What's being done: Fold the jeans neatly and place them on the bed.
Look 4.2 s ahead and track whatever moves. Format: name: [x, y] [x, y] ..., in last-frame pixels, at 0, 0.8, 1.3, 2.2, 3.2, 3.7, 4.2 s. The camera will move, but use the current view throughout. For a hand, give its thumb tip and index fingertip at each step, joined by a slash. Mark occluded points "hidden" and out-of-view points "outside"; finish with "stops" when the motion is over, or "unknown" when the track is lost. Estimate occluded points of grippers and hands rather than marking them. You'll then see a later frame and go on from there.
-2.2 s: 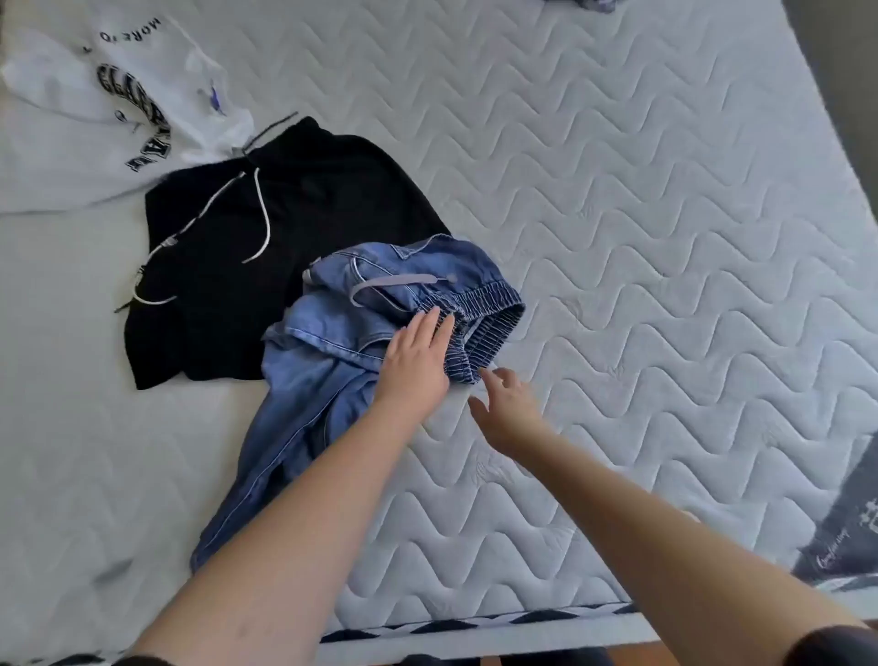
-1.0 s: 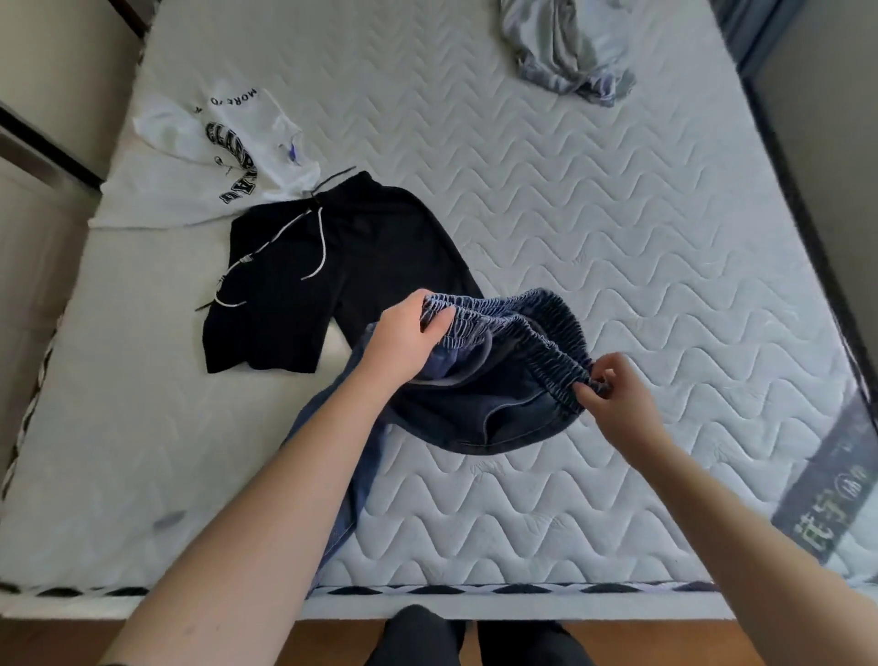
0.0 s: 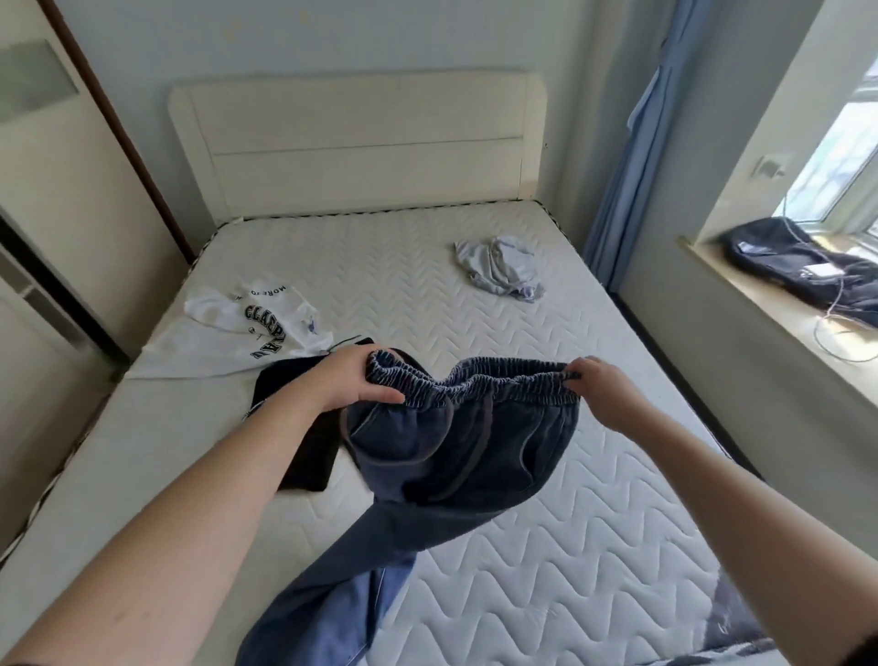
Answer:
blue jeans with elastic waistband: [418, 494] [408, 325] [457, 200] [468, 219] [421, 290] [440, 291] [451, 292]
left hand: [402, 403]/[400, 368] [282, 78]/[269, 44] outside outside outside outside [412, 90]/outside
right hand: [568, 380]/[567, 379] [575, 94]/[602, 45] outside outside [533, 39]/[528, 37] [493, 67]/[506, 44] [468, 80]/[474, 42]

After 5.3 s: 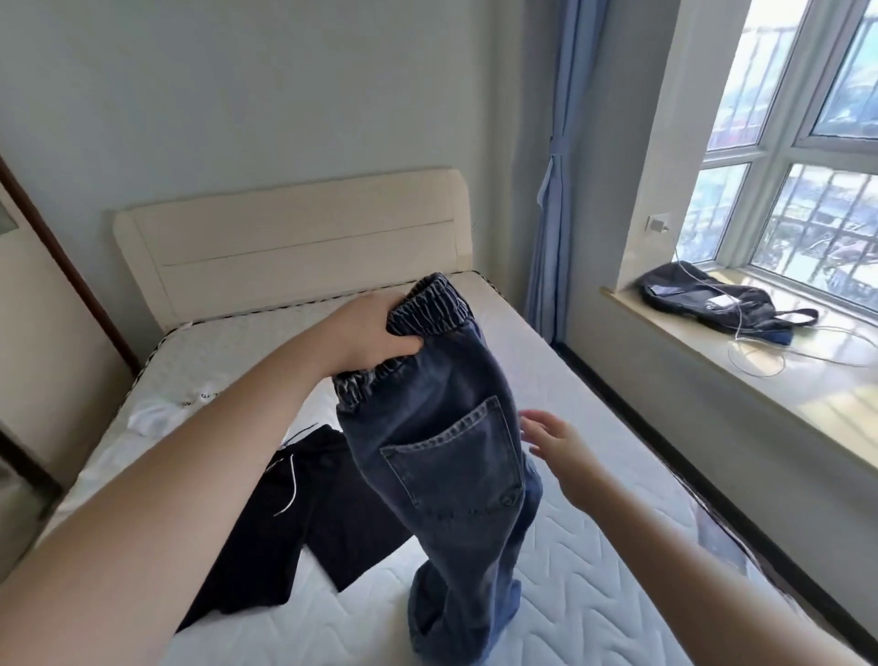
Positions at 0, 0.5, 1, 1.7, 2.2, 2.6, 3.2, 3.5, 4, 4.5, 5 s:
blue jeans with elastic waistband: [466, 494] [474, 492] [524, 437] [574, 493] [543, 605] [471, 660] outside outside outside stops
left hand: [419, 345]/[423, 321] [443, 359]/[442, 337] [388, 357]/[385, 341] [417, 535]/[410, 513] outside outside outside outside outside outside outside/[410, 643]
right hand: [515, 421]/[508, 421] [535, 455]/[516, 478] [597, 354]/[578, 357] [607, 400]/[608, 412] [527, 518]/[516, 517] [449, 606]/[439, 593] [304, 635]/[301, 636] [285, 620]/[282, 621] outside outside outside/[503, 632]

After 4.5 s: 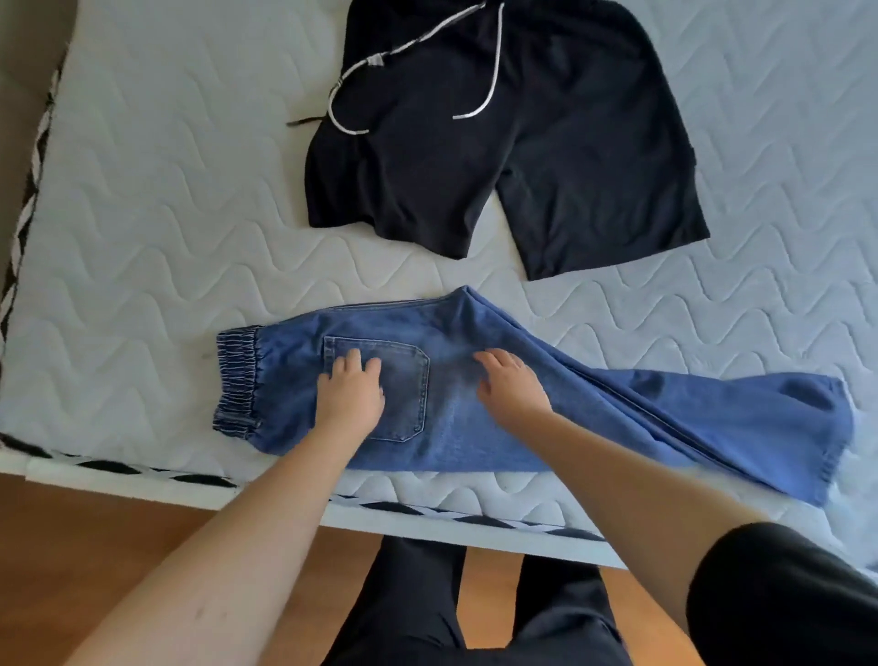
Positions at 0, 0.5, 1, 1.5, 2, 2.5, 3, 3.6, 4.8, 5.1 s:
blue jeans with elastic waistband: [501, 398] [501, 398] [501, 398] [539, 401] [594, 419] [641, 436] [580, 423] [547, 413] stops
left hand: [379, 387]/[372, 361] [604, 436]/[620, 398] [701, 470]/[728, 432] [811, 475]/[824, 428] outside outside [737, 391]/[743, 366] [756, 394]/[780, 371] [500, 335]/[500, 306] [506, 314]/[493, 282]
right hand: [483, 377]/[476, 351] [708, 489]/[729, 437] [797, 502]/[808, 450] outside [865, 499]/[867, 475] outside [823, 504]/[830, 511] [848, 515]/[877, 498] [559, 366]/[563, 346] [566, 345]/[571, 349]

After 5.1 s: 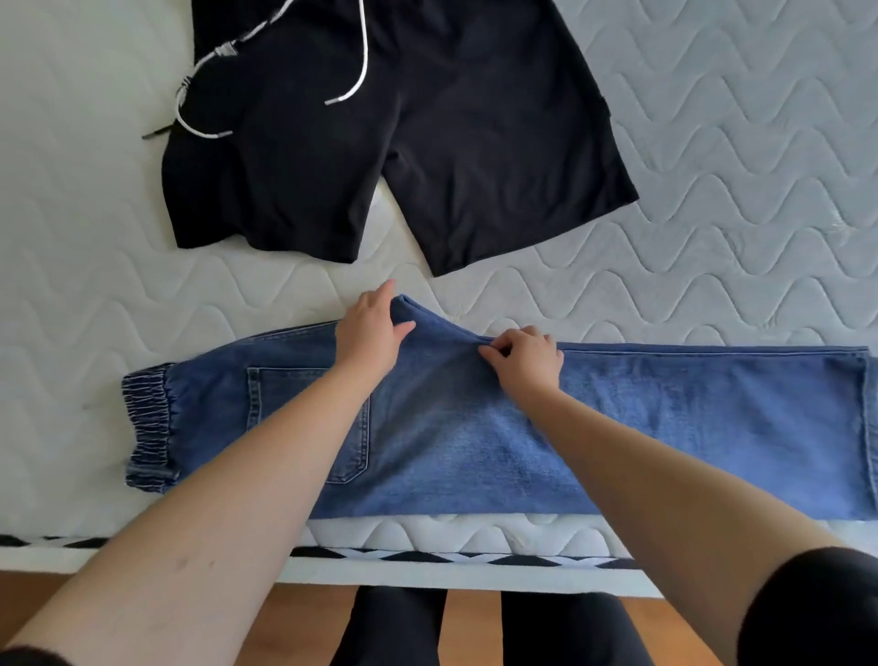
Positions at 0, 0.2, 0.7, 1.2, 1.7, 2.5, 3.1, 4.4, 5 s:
blue jeans with elastic waistband: [494, 426] [489, 428] [493, 432] [498, 427] [498, 427] [498, 427] [522, 415] [423, 423] [413, 422]
left hand: [409, 318]/[391, 283] [407, 311]/[394, 297] [400, 399]/[404, 366] [397, 430]/[386, 384] [401, 424]/[390, 379] [574, 421]/[594, 382] [676, 439]/[711, 405] [413, 363]/[443, 379] [428, 433]/[392, 432]
right hand: [484, 344]/[493, 348] [479, 344]/[504, 338] [468, 422]/[480, 369] [410, 390]/[407, 350] [536, 397]/[552, 350] [783, 449]/[822, 413] [836, 427]/[863, 429] [441, 440]/[443, 375] [468, 444]/[463, 406]

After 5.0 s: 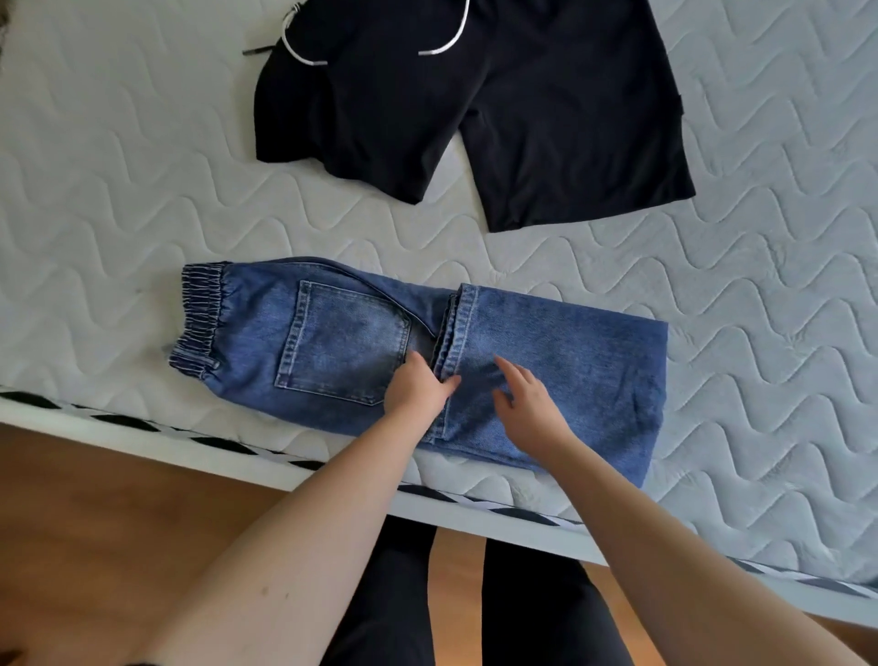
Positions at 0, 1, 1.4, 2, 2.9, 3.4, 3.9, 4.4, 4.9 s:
blue jeans with elastic waistband: [439, 371] [432, 369] [429, 369] [428, 364] [428, 364] [428, 364] [512, 397] [443, 361] [436, 370]
left hand: [458, 375]/[422, 370] [407, 397]/[406, 378] [421, 420]/[408, 403] [494, 371]/[506, 312] [498, 387]/[503, 311] [631, 355]/[630, 318] [644, 328]/[634, 322] [608, 427]/[620, 394] [579, 458]/[587, 447]
right hand: [496, 389]/[496, 355] [459, 294]/[454, 284] [470, 343]/[472, 304] [543, 349]/[543, 310] [604, 436]/[641, 410] [615, 489]/[635, 441] [624, 490]/[633, 499] [598, 495]/[621, 471] [616, 488]/[611, 480]

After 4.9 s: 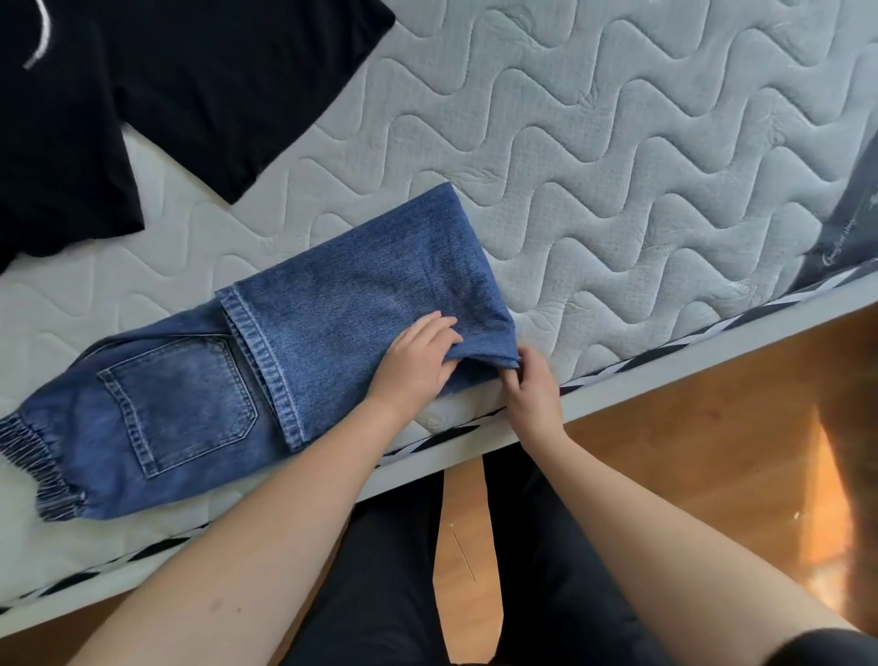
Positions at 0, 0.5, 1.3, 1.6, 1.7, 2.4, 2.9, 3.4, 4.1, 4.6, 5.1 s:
blue jeans with elastic waistband: [274, 368] [269, 372] [269, 372] [269, 372] [269, 372] [270, 369] [190, 408] [187, 407] [363, 330] [357, 333] [375, 330]
left hand: [450, 358]/[452, 343] [453, 381]/[457, 340] [314, 378]/[306, 346] [207, 396]/[200, 368] [188, 405]/[179, 376] [60, 472]/[60, 480] [36, 533]/outside [97, 540]/[2, 449] [334, 300]/[322, 257] [308, 324]/[297, 250] [344, 270]/[315, 286]
right hand: [503, 361]/[499, 355] [531, 351]/[530, 322] [398, 342]/[388, 293] [268, 347]/[250, 322] [259, 347]/[244, 334] [274, 319]/[257, 329] [264, 324]/[251, 332] [253, 303]/[242, 340] [377, 257]/[414, 237] [405, 307]/[406, 286] [419, 255]/[451, 213]

